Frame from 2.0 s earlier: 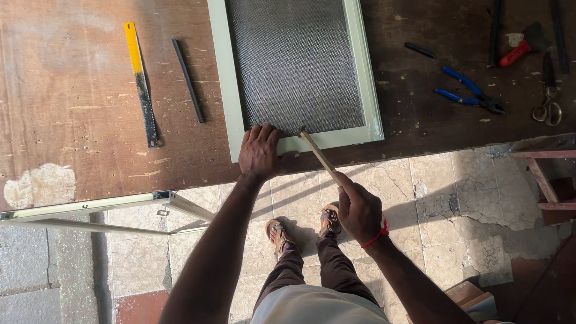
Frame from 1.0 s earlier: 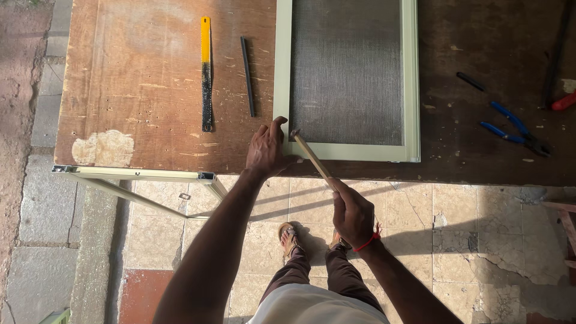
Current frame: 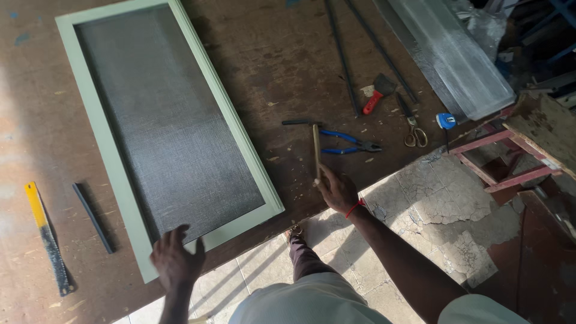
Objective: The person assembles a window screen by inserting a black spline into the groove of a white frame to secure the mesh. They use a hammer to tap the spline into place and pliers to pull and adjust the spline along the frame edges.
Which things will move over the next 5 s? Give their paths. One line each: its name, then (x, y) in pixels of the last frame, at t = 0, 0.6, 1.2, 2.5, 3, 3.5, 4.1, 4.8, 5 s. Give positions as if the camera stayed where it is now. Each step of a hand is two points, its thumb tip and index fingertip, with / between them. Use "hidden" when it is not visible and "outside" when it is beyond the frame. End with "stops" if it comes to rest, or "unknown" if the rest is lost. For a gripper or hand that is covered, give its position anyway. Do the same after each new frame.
white window frame with mesh screen: (167, 126) (163, 135) (155, 174) (141, 209) (141, 209) (141, 209) (147, 212) (166, 199) (165, 205)
small wooden-handled hammer: (317, 153) (297, 172) stops
long black spline strip: (341, 52) (341, 52) (314, 51) (216, 198) (217, 200) (213, 205) (226, 166) (211, 187) (209, 193)
left hand: (202, 239)/(187, 225) (267, 209)/(247, 188) (237, 286)/(216, 267) (238, 318)/(231, 321) (237, 316)/(230, 321) (233, 318)/(226, 321) (244, 306)/(225, 315) outside outside
right hand: (319, 181)/(321, 165) (339, 116)/(325, 125) (326, 104)/(324, 98) unknown

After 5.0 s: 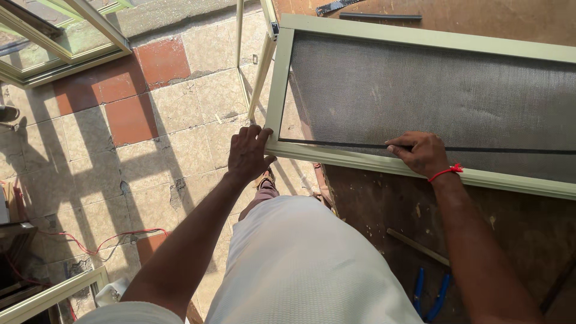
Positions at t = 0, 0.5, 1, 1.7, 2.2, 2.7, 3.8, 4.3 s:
white window frame with mesh screen: (445, 103) (400, 92) (458, 116) (427, 113) (439, 113) (508, 114) (482, 92) (488, 93)
long black spline strip: (436, 148) (397, 143) (453, 154) (431, 159) (440, 162) (514, 156) (520, 133) (559, 146)
left hand: (274, 160)/(271, 133) (257, 156)/(255, 137) (285, 162)/(283, 144) (288, 154)/(293, 144) (290, 155)/(298, 144) (313, 149)/(318, 141) (329, 93)/(336, 83) (368, 77)/(376, 68)
right hand: (388, 148)/(388, 144) (362, 143)/(363, 141) (390, 152)/(392, 149) (554, 249)/outside outside (472, 202)/(498, 186) (402, 111)/(408, 101) (453, 133)/(477, 109)

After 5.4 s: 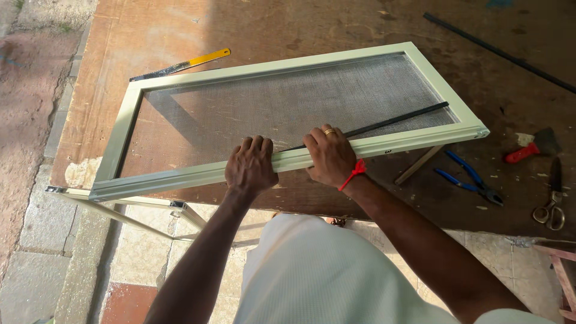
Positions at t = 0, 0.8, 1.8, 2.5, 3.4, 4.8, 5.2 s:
white window frame with mesh screen: (288, 112) (289, 114) (281, 110) (290, 102) (281, 106) (321, 80) (331, 90)
long black spline strip: (356, 132) (339, 147) (390, 128) hidden hidden hidden hidden
left hand: (265, 166)/(265, 154) (272, 162)/(272, 160) (290, 146)/(288, 136) (286, 146)/(288, 143) (285, 150)/(287, 145) (277, 107)/(262, 113) (316, 142)/(309, 131)
right hand: (313, 160)/(312, 142) (415, 136)/(438, 130) (344, 149)/(346, 135) (391, 152)/(400, 142) (451, 165)/(456, 156) (411, 213)/(420, 196) (447, 210)/(461, 191)

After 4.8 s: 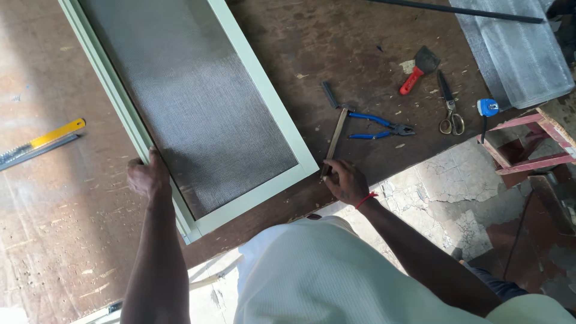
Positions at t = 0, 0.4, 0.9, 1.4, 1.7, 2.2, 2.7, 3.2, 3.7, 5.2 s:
white window frame with mesh screen: (184, 95) (191, 107) (183, 129) (213, 153) (212, 155) (223, 163) (224, 180) (224, 174) (219, 183) (232, 212)
long black spline strip: hidden hidden hidden hidden hidden (258, 118) (251, 149) (250, 145) hidden hidden
long black spline strip: (455, 10) (455, 10) (455, 10) (385, 17) (344, 16) (277, 161) (266, 191) (283, 239) outside outside
left hand: (155, 147)/(144, 159) (209, 164)/(196, 156) (289, 197)/(265, 200) (307, 248)/(280, 248) (316, 274)/(290, 272) (323, 277)/(287, 292) (321, 277)/(304, 287) (320, 277)/(308, 286) (302, 281)/(294, 280) (296, 309)/(290, 312)
right hand: (328, 180)/(326, 161) (357, 158)/(359, 136) (362, 142)/(357, 122) (356, 28)/(356, 7) (338, 21)/(340, 16) (262, 152)/(258, 149) (263, 175)/(259, 175) (263, 177)/(260, 174) (290, 246)/(276, 252) (274, 184)/(256, 182)

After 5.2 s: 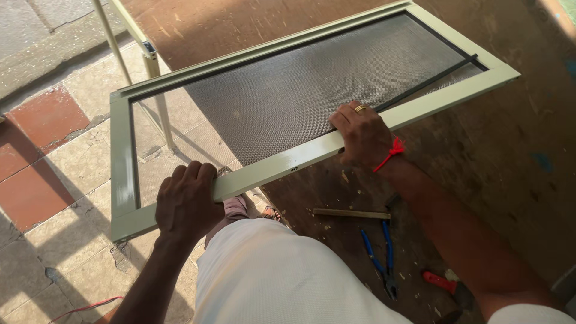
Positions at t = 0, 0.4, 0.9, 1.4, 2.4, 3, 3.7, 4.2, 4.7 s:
white window frame with mesh screen: (301, 103) (299, 104) (306, 104) (306, 111) (309, 124) (305, 111) (308, 111) (299, 117) (291, 119)
long black spline strip: (387, 105) (392, 105) (412, 121) (396, 146) (429, 131) (397, 143) hidden hidden hidden
left hand: (212, 189)/(209, 182) (287, 163)/(283, 152) (285, 169)/(289, 153) (280, 195)/(285, 173) (286, 178)/(288, 162) (305, 174)/(295, 160) (296, 176)/(298, 161) (324, 177)/(320, 157) (344, 177)/(346, 154)
right hand: (331, 143)/(333, 123) (337, 143)/(337, 123) (348, 165)/(345, 142) (437, 132)/(456, 122) (370, 166)/(369, 140) (397, 159)/(400, 136) (455, 157)/(465, 144) (422, 165)/(428, 148) (403, 164)/(409, 148)

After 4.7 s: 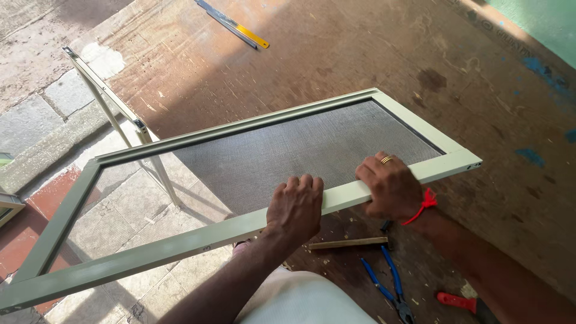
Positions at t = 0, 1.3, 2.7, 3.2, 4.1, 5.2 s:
white window frame with mesh screen: (248, 171) (273, 167) (286, 170) stops
small wooden-handled hammer: (348, 243) (348, 243) (434, 167) (438, 180) (459, 183) (434, 206)
left hand: (311, 214)/(308, 191) (260, 242)/(249, 222) (394, 224)/(393, 194) (394, 208)/(395, 191) (394, 212)/(396, 195) (400, 223)/(398, 192)
right hand: (360, 191)/(360, 177) (403, 275)/(409, 262) (438, 206)/(432, 205) (457, 230)/(447, 205) (475, 226)/(468, 205) (448, 248)/(446, 262)

